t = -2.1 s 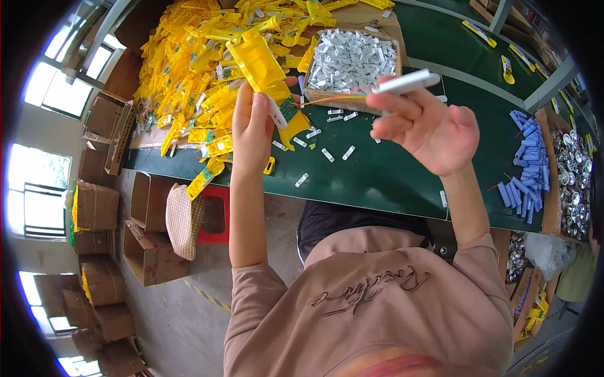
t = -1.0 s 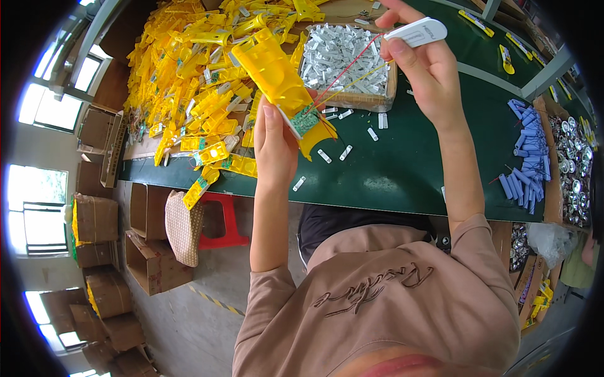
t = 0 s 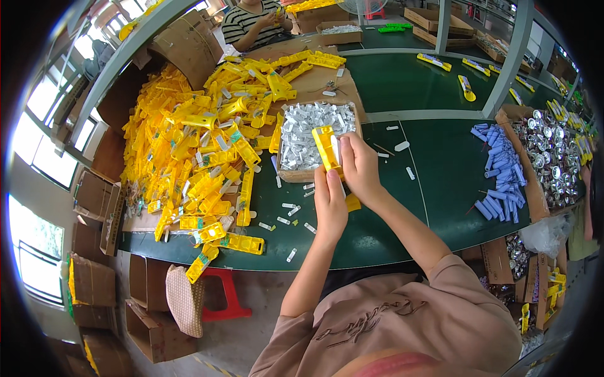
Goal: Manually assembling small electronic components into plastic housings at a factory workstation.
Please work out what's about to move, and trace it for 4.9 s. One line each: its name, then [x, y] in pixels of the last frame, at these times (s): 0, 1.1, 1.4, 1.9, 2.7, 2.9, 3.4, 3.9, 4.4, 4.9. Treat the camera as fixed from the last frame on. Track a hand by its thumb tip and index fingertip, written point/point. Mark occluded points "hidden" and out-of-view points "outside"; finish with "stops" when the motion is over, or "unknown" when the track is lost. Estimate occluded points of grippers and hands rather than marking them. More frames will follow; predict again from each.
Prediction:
yellow plastic housing with circuit board: [331, 160] [355, 199] [344, 206] [332, 197] [311, 183] [311, 180] [297, 176] [286, 176] [293, 178] [292, 187]
white wired cover piece: [336, 149] [347, 164] [341, 156] hidden hidden hidden hidden hidden hidden hidden
left hand: [333, 171]/[340, 165] [352, 216]/[347, 199] [321, 212]/[345, 201] [312, 206]/[321, 187] [302, 200]/[301, 176] [306, 198]/[302, 176] [294, 194]/[287, 174] [298, 190]/[282, 172] [303, 197]/[293, 175] [301, 203]/[293, 183]
right hand: [341, 141]/[341, 144] [364, 148]/[338, 156] [355, 170]/[336, 156] [343, 190]/[333, 151] [330, 181]/[325, 168] [325, 183]/[329, 179] [315, 194]/[319, 191] [307, 203]/[313, 198] [334, 144]/[333, 140] [332, 142]/[335, 141]

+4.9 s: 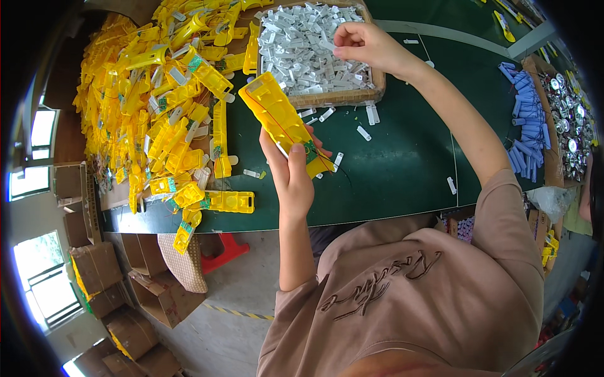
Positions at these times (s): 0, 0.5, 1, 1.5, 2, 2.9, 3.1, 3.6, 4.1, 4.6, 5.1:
yellow plastic housing with circuit board: [281, 121] [334, 144] [349, 149] [356, 130] [362, 142] [391, 133] [396, 134] [398, 134] [390, 137] [380, 131] [365, 117]
blue cylindrical battery: hidden hidden hidden hidden hidden [505, 162] [499, 152] [476, 158] [419, 140] [400, 127] [404, 118]
small white plastic insert: [330, 45] [390, 107] [388, 95] [358, 92] [361, 99] [396, 92] [404, 94] [403, 90] [394, 93] [376, 84] [364, 77]
left hand: [297, 144]/[282, 115] [349, 188]/[329, 140] [360, 189]/[339, 138] [368, 167]/[343, 123] [363, 173]/[353, 132] [389, 152]/[389, 123] [396, 154]/[395, 127] [399, 161]/[396, 125] [394, 161]/[388, 124] [383, 152]/[379, 121] [377, 142]/[361, 106]
right hand: [333, 53]/[337, 51] [403, 122]/[383, 103] [398, 90]/[402, 76] [374, 87]/[374, 86] [368, 104]/[374, 91] [505, 167]/[509, 160] [494, 157]/[500, 151] [465, 147]/[465, 117] [395, 125]/[397, 110] [404, 124]/[407, 94] [373, 117]/[378, 71]

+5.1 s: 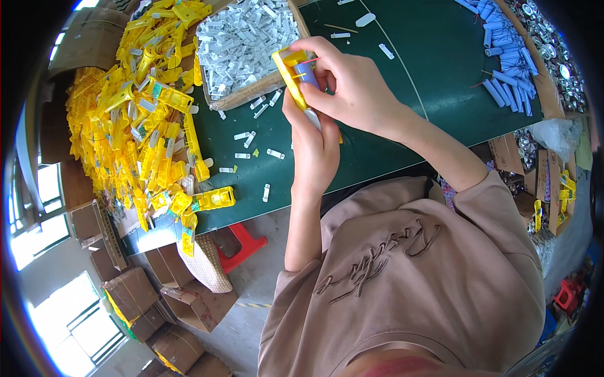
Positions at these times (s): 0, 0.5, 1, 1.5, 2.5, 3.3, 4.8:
yellow plastic housing with circuit board: [300, 90] [282, 99] [273, 94] [264, 93] [296, 83] [336, 66] outside
blue cylindrical battery: [308, 79] [331, 48] [381, 40] [381, 40] [336, 65] [342, 51] outside
small white plastic insert: [286, 54] [260, 60] [240, 57] [229, 64] [270, 47] hidden outside
left hand: [322, 110]/[292, 81] [301, 119]/[277, 90] [294, 112]/[272, 84] [282, 104]/[258, 86] [315, 106]/[291, 78] [347, 80]/[333, 59] outside
right hand: [305, 87]/[291, 44] [328, 38]/[319, 21] [323, 120]/[327, 102] [299, 119]/[309, 114] [340, 78]/[358, 65] [332, 56]/[349, 67] outside

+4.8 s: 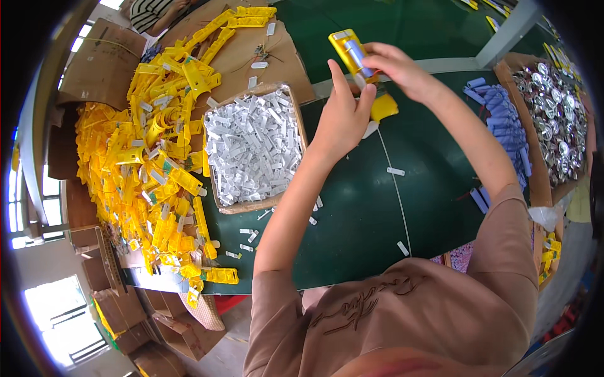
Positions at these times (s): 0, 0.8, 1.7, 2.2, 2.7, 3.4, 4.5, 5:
yellow plastic housing with circuit board: [362, 74] [359, 84] outside hidden hidden hidden hidden hidden
yellow plastic housing with circuit board: hidden hidden [177, 125] [243, 178] [205, 282] [207, 257] [271, 289] [235, 265]
blue cylindrical battery: [359, 58] [353, 71] hidden hidden hidden hidden hidden hidden
small white plastic insert: [342, 35] [327, 45] hidden hidden hidden hidden hidden hidden
white wired cover piece: hidden hidden hidden hidden [277, 317] [236, 272] [255, 244] hidden
left hand: [370, 90]/[330, 64] [315, 62]/[306, 56] [177, 136]/[167, 142] [262, 237]/[250, 225] [193, 308]/[202, 247] [196, 278]/[212, 244] [236, 307]/[288, 275] [208, 273]/[233, 244]
right hand: [361, 59]/[354, 55] [355, 75]/[345, 60] outside [238, 204]/[229, 171] [257, 228]/[240, 250] [238, 280]/[234, 274] [262, 244]/[254, 247] [230, 262]/[224, 258]

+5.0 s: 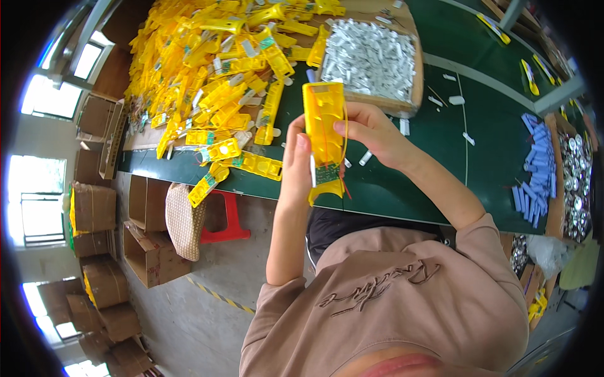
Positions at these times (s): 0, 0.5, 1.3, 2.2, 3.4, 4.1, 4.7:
yellow plastic housing with circuit board: [326, 137] [275, 151] [285, 160] [377, 136] [342, 114] [332, 108] [365, 132]
small white plastic insert: hidden hidden hidden hidden hidden [375, 59] [410, 104]
left hand: [288, 130]/[325, 122] [249, 148]/[272, 137] [262, 151]/[291, 153] [354, 129]/[376, 110] [355, 131]/[333, 101] [344, 128]/[331, 99] [375, 165]/[365, 123]
right hand: [331, 123]/[318, 123] [205, 68]/[183, 60] [264, 4]/outside [404, 123]/[383, 122] [361, 143]/[370, 141] [375, 58]/[385, 61] [408, 121]/[402, 123]

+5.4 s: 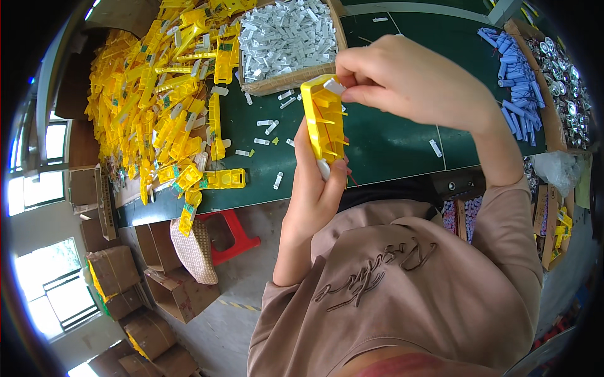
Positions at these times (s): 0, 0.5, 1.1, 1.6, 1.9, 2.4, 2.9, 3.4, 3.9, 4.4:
yellow plastic housing with circuit board: [326, 124] [313, 115] [311, 115] [316, 121] [333, 127] [346, 111] [337, 110] [333, 115] [336, 117] [329, 129]
blue cylindrical battery: hidden hidden hidden hidden hidden [496, 119] [406, 92] [367, 105] [341, 112] [330, 112]
small white plastic insert: [334, 87] [316, 59] [309, 75] [309, 82] [324, 86] [339, 68] [328, 68] [322, 72] [319, 75] [310, 84]
left hand: [336, 161]/[314, 115] [327, 148]/[306, 104] [319, 145]/[302, 101] [324, 147]/[309, 107] [340, 152]/[330, 111] [351, 131]/[346, 95] [345, 132]/[339, 98] [345, 139]/[328, 98] [347, 139]/[328, 97] [340, 139]/[324, 106]
right hand: [344, 87]/[359, 80] [329, 63]/[335, 62] [327, 73]/[341, 72] [320, 82]/[331, 82] [332, 90]/[329, 83] [491, 120]/[496, 115] [411, 99]/[402, 90] [374, 115]/[364, 86] [337, 115]/[331, 93] [323, 108]/[312, 96]

